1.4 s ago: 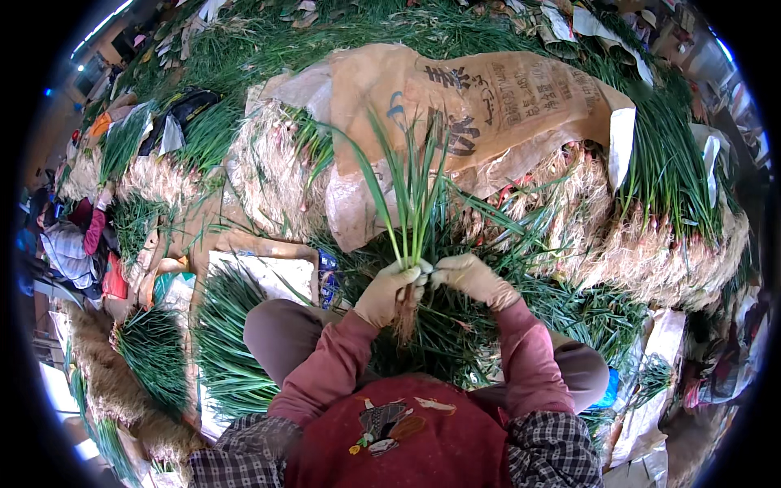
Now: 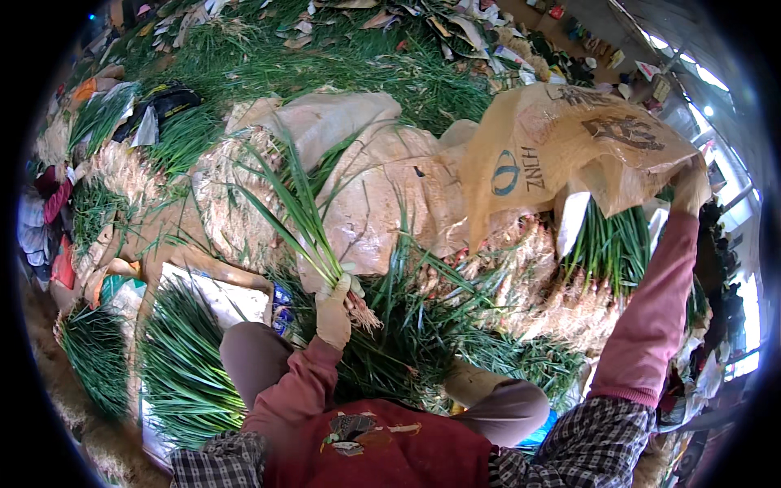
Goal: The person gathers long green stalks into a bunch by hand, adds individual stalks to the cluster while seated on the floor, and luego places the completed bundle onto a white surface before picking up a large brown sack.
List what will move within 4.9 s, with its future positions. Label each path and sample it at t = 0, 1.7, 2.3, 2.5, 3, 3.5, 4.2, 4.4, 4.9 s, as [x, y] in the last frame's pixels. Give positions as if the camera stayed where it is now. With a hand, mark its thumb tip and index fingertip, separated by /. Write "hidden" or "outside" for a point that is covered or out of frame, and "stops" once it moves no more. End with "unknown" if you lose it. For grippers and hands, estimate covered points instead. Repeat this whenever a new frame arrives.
bunch of green garlic stalks: [315, 238] [308, 223] [317, 216] [332, 203] [318, 206] [306, 208] [295, 224] [290, 223] [296, 229]
brown sack with printed characters: [574, 144] outside outside outside outside hidden hidden hidden hidden
plain stained tan sack: [400, 195] [400, 195] [400, 195] [400, 195] [400, 195] [400, 195] [426, 192] [417, 190] [477, 180]
left hand: [347, 278]/[352, 269] [330, 255]/[331, 248] [324, 256]/[325, 264] [346, 251]/[345, 259] [393, 259]/[391, 268] [326, 265]/[332, 269] [322, 276]/[326, 270] stops
right hand: [688, 150]/[681, 142] outside [502, 483]/[507, 482] [501, 480]/[497, 481] outside [475, 357]/[471, 343] [513, 199]/[521, 199] [507, 178]/[516, 183] [635, 117]/[640, 116]

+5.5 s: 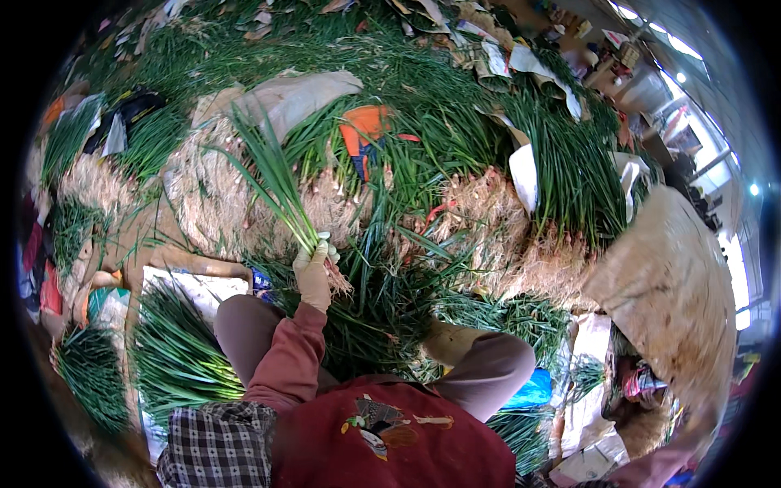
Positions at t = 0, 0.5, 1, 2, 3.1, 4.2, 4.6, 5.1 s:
bunch of green garlic stalks: [286, 201] [298, 203] [299, 210] [312, 204] [472, 158] [339, 139] [324, 157] [311, 184]
plain stained tan sack: [669, 293] [552, 486] hidden hidden hidden hidden hidden hidden
white sack with blue print: [524, 174] [524, 174] [524, 174] [524, 174] [516, 171] [385, 160] [363, 180] [353, 215]
large bundle of garlic stalks with roots: [574, 207] [574, 207] [574, 207] [574, 207] [573, 219] [503, 179] [478, 178] [462, 196]
left hand: [323, 243]/[327, 237] [331, 245]/[333, 236] [327, 253]/[330, 245] [339, 259]/[343, 250] [505, 174]/[500, 175] [361, 163]/[359, 164] [354, 197]/[351, 199] [337, 222]/[341, 216]
right hand: [672, 337]/[670, 338] [514, 432]/[513, 438] [527, 318]/[539, 302] [505, 241]/[509, 231] [589, 262]/[595, 270] [524, 202]/[541, 199] [513, 206]/[533, 205] [543, 241]/[549, 231]

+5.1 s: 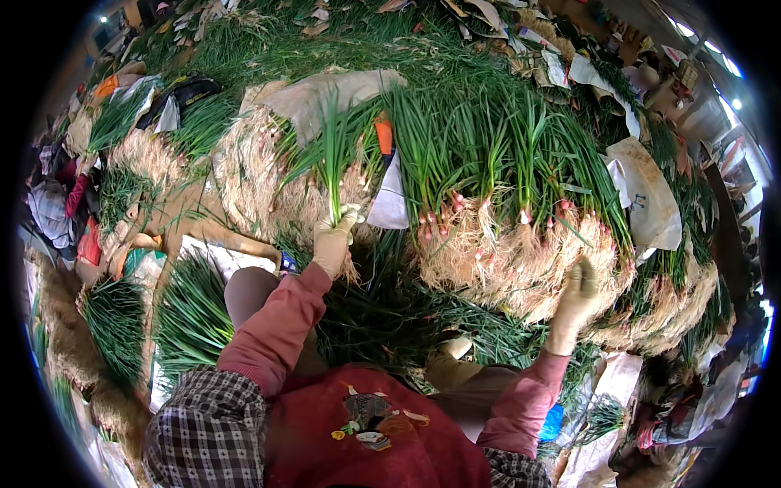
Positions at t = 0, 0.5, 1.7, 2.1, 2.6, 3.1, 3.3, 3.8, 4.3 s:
bunch of green garlic stalks: [333, 177] [315, 207] [303, 223] [344, 230] [340, 233] [342, 237] [339, 238] [342, 232] [359, 241]
left hand: [354, 217]/[359, 211] [340, 249]/[348, 244] [340, 252]/[344, 245] [368, 269]/[372, 252] [361, 280]/[357, 274] [359, 280]/[368, 279] [359, 279]/[365, 277] [365, 277]/[370, 258] [370, 296]/[378, 289]
right hand: [569, 265]/[579, 254] [465, 206]/[481, 207] [448, 233]/[452, 234] [381, 276]/[385, 278] [374, 272]/[377, 274] [387, 238]/[371, 248] [375, 275]/[376, 277] [448, 265]/[452, 266] [405, 263]/[391, 265]

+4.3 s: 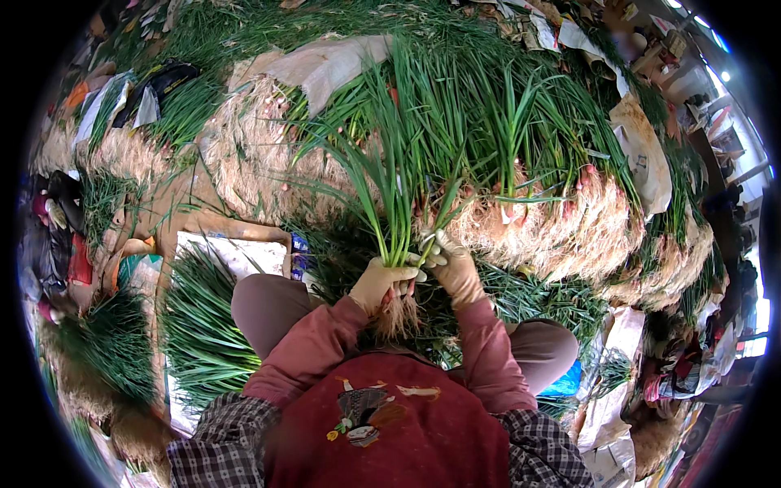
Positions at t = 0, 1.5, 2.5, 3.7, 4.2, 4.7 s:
bunch of green garlic stalks: [393, 213] [355, 197] [358, 202] [377, 206] [371, 207] [359, 195]
left hand: [413, 270]/[418, 262] [393, 238]/[396, 230] [392, 250]/[398, 247] [413, 259]/[418, 248] [406, 260]/[407, 260] [395, 246]/[397, 244]
right hand: [443, 232]/[427, 235] [435, 236]/[432, 228] [394, 254]/[386, 246] [427, 270]/[429, 267] [416, 240]/[415, 245] [522, 160]/[524, 161]

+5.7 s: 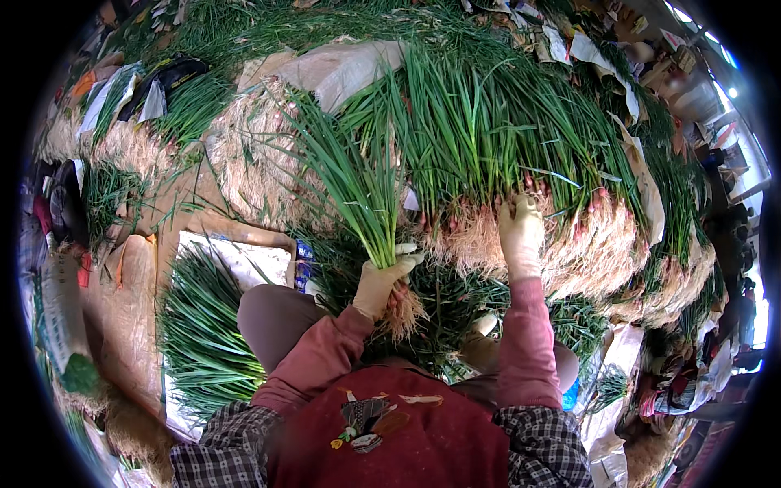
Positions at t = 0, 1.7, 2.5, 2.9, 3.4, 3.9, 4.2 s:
bunch of green garlic stalks: [370, 210] [326, 202] [337, 194] [350, 207] [330, 207] [318, 201] [322, 203]
left hand: [411, 261]/[414, 247] [368, 240]/[368, 223] [387, 247]/[388, 234] [392, 255]/[392, 255] [373, 244]/[374, 235] [362, 236]/[364, 230] [366, 242]/[363, 234]
right hand: [501, 205]/[507, 206] [547, 173]/[558, 160] [431, 216]/[434, 213] [396, 232]/[391, 235] [464, 226]/[510, 185] [533, 181]/[531, 168] [541, 205]/[543, 199]

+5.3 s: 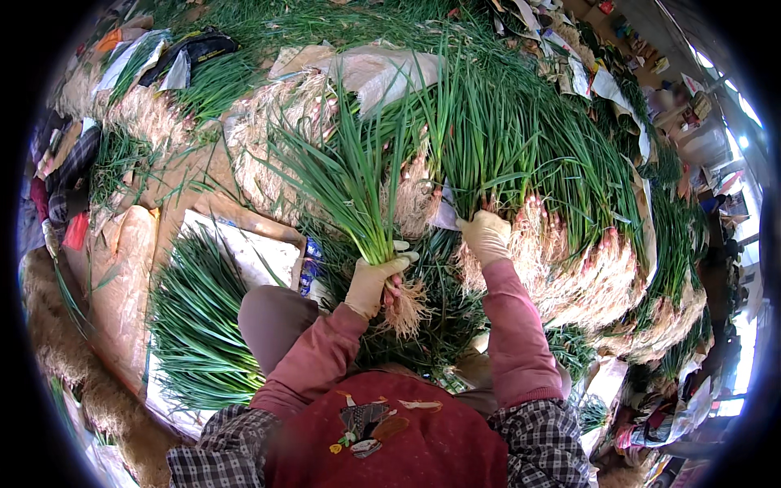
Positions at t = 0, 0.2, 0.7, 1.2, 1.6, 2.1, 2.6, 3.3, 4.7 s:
bunch of green garlic stalks: [365, 207] [361, 214] [380, 221] [380, 221] [383, 222] [368, 224] [376, 222] [385, 228] [362, 229]
left hand: [404, 260]/[405, 245] [403, 267]/[401, 244] [415, 277]/[415, 270] [412, 276]/[416, 257] [411, 275]/[411, 270] [402, 265]/[400, 262] [411, 277]/[412, 265] [417, 280]/[416, 276] [392, 284]/[390, 279]
right hand: [463, 223]/[478, 224] [440, 249]/[442, 253] [433, 245]/[426, 246] [456, 248]/[465, 245] [431, 272]/[424, 274] [429, 277]/[436, 272] [451, 244]/[449, 245] [435, 252]/[432, 256] [421, 290]/[427, 288]

